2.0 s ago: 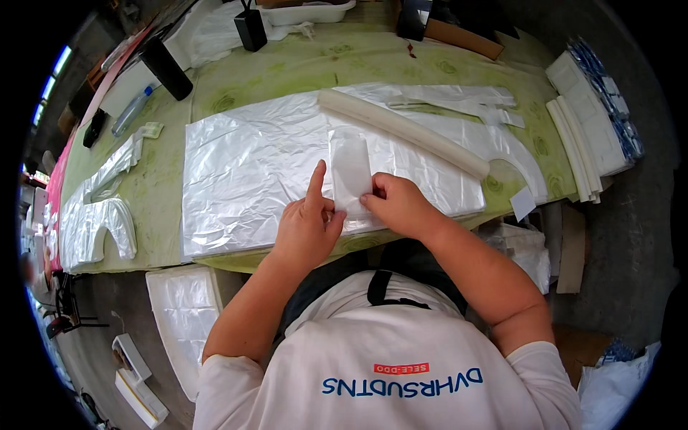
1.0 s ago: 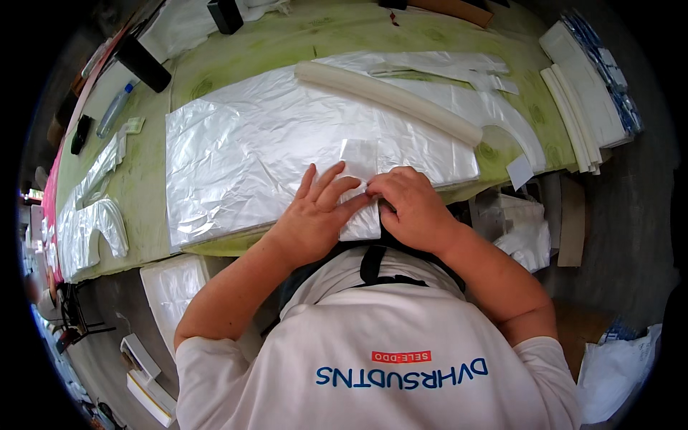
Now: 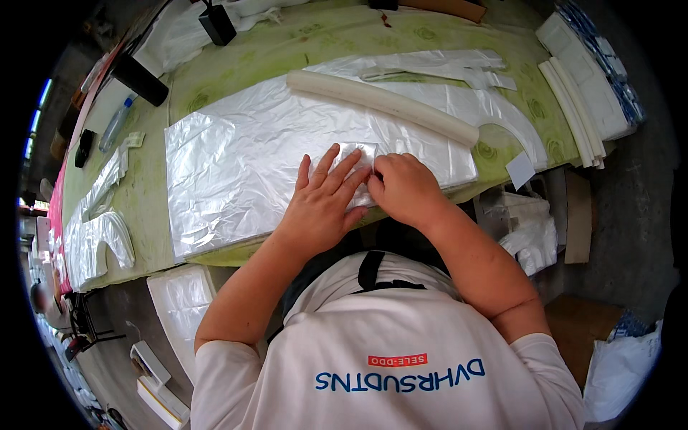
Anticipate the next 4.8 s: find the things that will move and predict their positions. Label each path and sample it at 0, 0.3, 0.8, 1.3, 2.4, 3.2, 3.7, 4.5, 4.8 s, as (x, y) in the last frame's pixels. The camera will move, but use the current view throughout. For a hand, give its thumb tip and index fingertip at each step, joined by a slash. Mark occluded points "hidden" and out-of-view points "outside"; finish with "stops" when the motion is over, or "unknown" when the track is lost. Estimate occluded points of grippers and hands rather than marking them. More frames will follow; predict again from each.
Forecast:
white foam rod: (385, 101) (385, 101) (385, 101) (385, 101) (385, 101) (381, 125) (370, 158) stops
white plastic apron: (357, 172) (357, 170) (348, 232) (360, 252) (159, 232) (156, 238) stops
white plastic apron: (314, 135) (314, 135) (314, 135) (314, 135) (314, 135) (314, 135) (314, 135) (314, 135) (370, 120)
left hand: (360, 212)/(365, 170) (362, 212)/(359, 167) (343, 225)/(356, 218) (332, 246)/(330, 239) (150, 246)/(147, 229) (158, 229)/(153, 218) (406, 165)/(416, 140) (431, 150)/(422, 148) (431, 149)/(421, 145)
right hand: (371, 179)/(379, 174) (371, 181)/(371, 147) (371, 236)/(357, 203) (369, 234)/(370, 221) (386, 225)/(388, 219) (422, 183)/(424, 146) (385, 224)/(397, 176) (457, 216)/(461, 199) (446, 153)/(446, 137)

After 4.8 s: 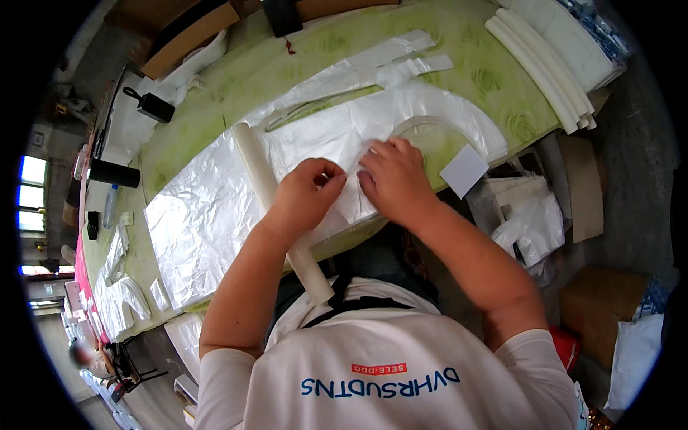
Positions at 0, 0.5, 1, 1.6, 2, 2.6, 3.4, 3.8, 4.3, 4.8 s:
white foam rod: (274, 204) (274, 204) (274, 204) (265, 218) (249, 233) (238, 237) (211, 252) (185, 264) (168, 272) (164, 282)
white plastic apron: (301, 156) (332, 173) (272, 201) (248, 199) (258, 204) (247, 203) (235, 212) (203, 232) (178, 246) (169, 253)
left hand: (343, 180)/(338, 176) (349, 98)/(343, 101) (197, 214)/(189, 205) (267, 226)/(249, 190) (256, 223)/(251, 205) (259, 249)/(248, 219) (219, 258)/(214, 247) (197, 291)/(191, 264) (190, 292)/(163, 277) (174, 299)/(156, 284)
right hand: (367, 176)/(364, 159) (369, 132)/(355, 107) (417, 100)/(430, 80) (299, 273)/(280, 260) (301, 233)/(287, 215) (262, 170)/(265, 139) (267, 285)/(251, 279) (273, 302)/(256, 300) (281, 299)/(265, 297) (284, 296)/(267, 297)

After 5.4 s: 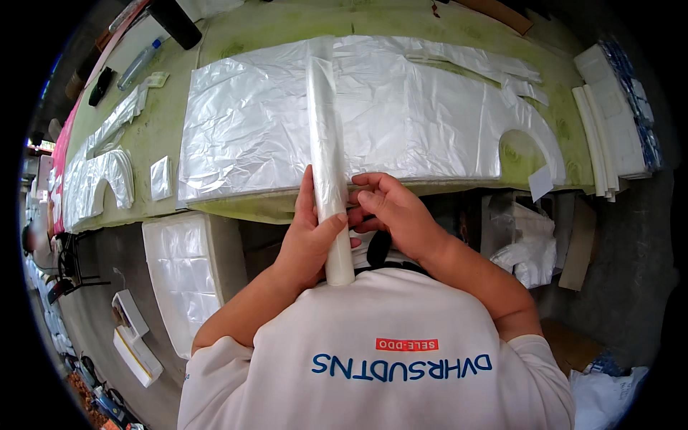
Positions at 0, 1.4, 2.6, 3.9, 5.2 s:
white foam rod: (329, 167) (410, 163) (400, 177) (478, 228) (436, 88)
white plastic apron: (327, 140) (393, 139) (382, 151) (371, 136) (372, 167)
left hand: (343, 215)/(312, 169) (351, 79)/(337, 58) (331, 73)/(342, 99) (349, 95)/(329, 53) (368, 197)/(383, 168)
right hand: (361, 195)/(352, 185) (439, 233)/(440, 207) (436, 243)/(434, 214) (495, 298)/(500, 266) (397, 205)/(386, 185)

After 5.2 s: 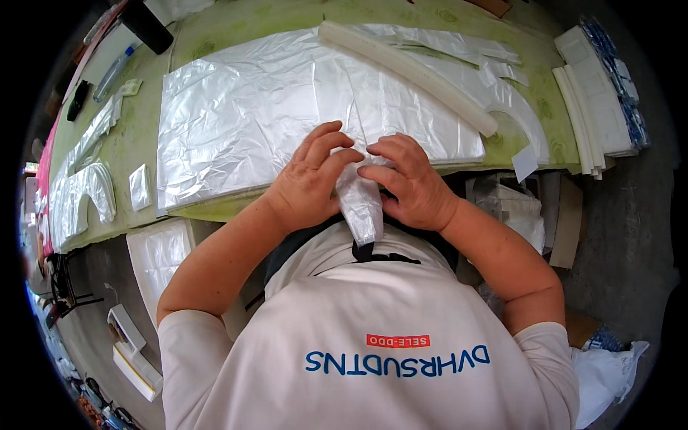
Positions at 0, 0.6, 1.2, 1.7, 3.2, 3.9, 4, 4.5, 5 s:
white plastic apron: (349, 156) (345, 138) (346, 122) (360, 138) (361, 128) (356, 207) (355, 206) (155, 175) (144, 184)
left hand: (348, 186)/(361, 156) (338, 175)/(340, 125) (345, 161)/(338, 102) (344, 192)/(361, 135) (359, 181)/(364, 146) (356, 208)/(358, 194) (349, 211)/(343, 194) (150, 188)/(143, 173) (141, 189)/(140, 179)
right hand: (378, 193)/(365, 174) (367, 170)/(366, 159) (350, 133)/(357, 129) (368, 179)/(369, 152) (373, 134)/(376, 107) (369, 189)/(370, 169) (367, 188)/(370, 172) (365, 201)/(364, 186) (407, 167)/(407, 158)

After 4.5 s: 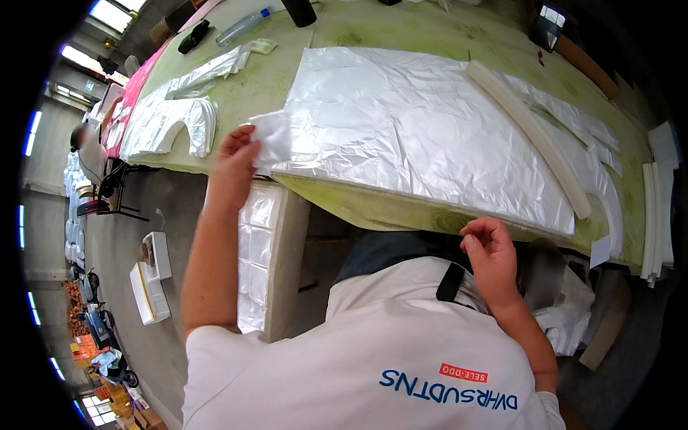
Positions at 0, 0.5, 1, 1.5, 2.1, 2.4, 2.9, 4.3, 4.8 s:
white foam rod: (534, 134) (534, 134) (519, 150) (492, 162) (486, 163) stops
white plastic apron: (270, 138) (249, 141) stops
white plastic apron: (435, 127) (435, 127) (435, 127) (435, 127) (499, 135) (505, 135) (500, 162) (409, 134) (437, 126)
left hand: (259, 147)/(256, 131) (242, 144)/(245, 136) (298, 141)/(299, 121) (542, 205)/(551, 190) (543, 187)/(536, 180) (564, 185)/(554, 162) (545, 90)/(539, 86) (344, 84)/(342, 80) (459, 170)/(470, 136)
right hand: (464, 239)/(469, 226) (510, 221)/(514, 213) (532, 228)/(547, 193) (490, 253)/(508, 222) (550, 217)/(560, 199) (570, 170)/(591, 144) (589, 173)/(607, 165) (521, 222)/(527, 206) (496, 228)/(501, 208)

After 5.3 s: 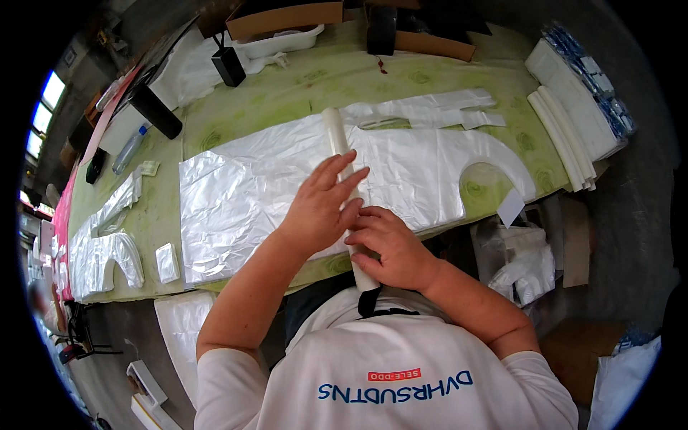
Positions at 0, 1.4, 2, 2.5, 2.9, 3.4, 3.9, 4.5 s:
white foam rod: (349, 199) (295, 211) (219, 228) (194, 237) (201, 235) (311, 248) (314, 252) (359, 226)
white plastic apron: (323, 183) (286, 184) (217, 211) (192, 220) (197, 213) (303, 224) (308, 232) (348, 209)
left hand: (351, 200)/(354, 178) (297, 223)/(298, 207) (224, 248)/(207, 216) (216, 249)/(181, 227) (202, 249)/(187, 229) (324, 287)/(296, 248) (334, 296)/(291, 259) (370, 266)/(353, 218)
right hand: (361, 256)/(353, 239) (317, 257)/(305, 246) (356, 282)/(347, 274) (361, 285)/(352, 279) (369, 280)/(362, 274) (348, 269)/(340, 261) (329, 280)/(326, 282) (388, 256)/(382, 243)

